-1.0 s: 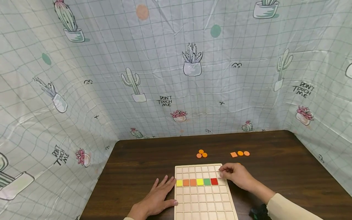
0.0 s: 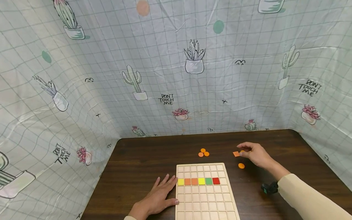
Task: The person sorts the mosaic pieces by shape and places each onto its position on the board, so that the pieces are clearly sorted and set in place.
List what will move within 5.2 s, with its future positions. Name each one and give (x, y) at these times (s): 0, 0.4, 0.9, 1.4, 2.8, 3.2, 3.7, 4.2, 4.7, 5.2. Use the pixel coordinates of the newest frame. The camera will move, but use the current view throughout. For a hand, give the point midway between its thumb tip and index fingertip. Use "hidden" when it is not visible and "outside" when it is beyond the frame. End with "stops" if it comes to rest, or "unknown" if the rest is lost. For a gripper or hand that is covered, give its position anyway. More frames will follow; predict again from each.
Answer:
orange square tile: (236, 154) (236, 154) (236, 154) (236, 154) (230, 159) (229, 162) (229, 170) (230, 175) (228, 178) (226, 180)
right hand: (238, 150) (237, 150) (237, 152) (236, 154) (230, 158) (229, 161) (230, 168) (230, 174) (228, 177) (226, 179)

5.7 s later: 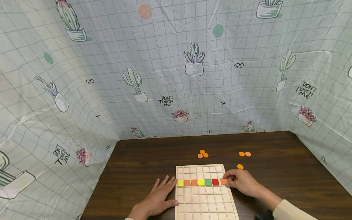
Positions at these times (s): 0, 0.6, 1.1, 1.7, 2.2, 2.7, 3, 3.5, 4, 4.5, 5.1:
right hand: (224, 181) (224, 181) (223, 179) (224, 178) (226, 177) (226, 177) (226, 176) (226, 176) (224, 175) (214, 156) (207, 153)

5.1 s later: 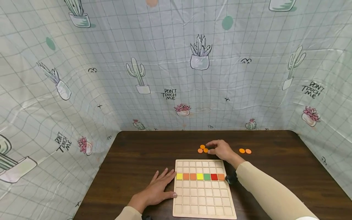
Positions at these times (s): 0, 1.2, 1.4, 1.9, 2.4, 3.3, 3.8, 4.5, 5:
orange round piece: (206, 150) (206, 151) (206, 151) (207, 150) (205, 153) (201, 163) (194, 170) (183, 179) (182, 182)
right hand: (207, 148) (207, 151) (206, 151) (207, 149) (206, 152) (202, 161) (194, 170) (185, 178) (183, 181)

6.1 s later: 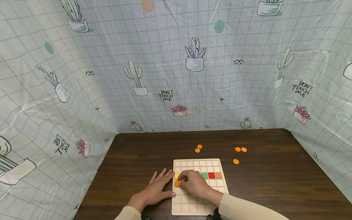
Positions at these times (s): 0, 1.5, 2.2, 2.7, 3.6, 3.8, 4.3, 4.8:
right hand: (181, 182) (181, 176) (199, 146) (200, 142) (199, 147) (200, 148) (201, 148) (203, 146)

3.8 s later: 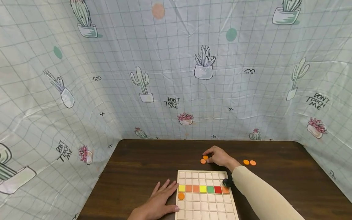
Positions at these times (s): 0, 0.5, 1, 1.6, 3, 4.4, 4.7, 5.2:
orange round piece: (205, 157) (207, 158) (209, 156) (211, 158) (209, 171) (201, 184) (197, 187) (192, 192)
right hand: (206, 158) (207, 158) (209, 155) (211, 157) (210, 170) (201, 182) (197, 185) (192, 191)

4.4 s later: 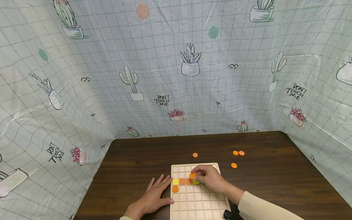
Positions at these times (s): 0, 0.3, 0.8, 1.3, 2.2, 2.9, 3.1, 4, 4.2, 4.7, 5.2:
orange round piece: (193, 176) (189, 179) (184, 184) (183, 188) stops
right hand: (193, 175) (189, 178) (185, 183) (183, 187) (183, 189) (184, 186) (185, 184) (190, 163) (192, 159) (195, 151) (195, 150)

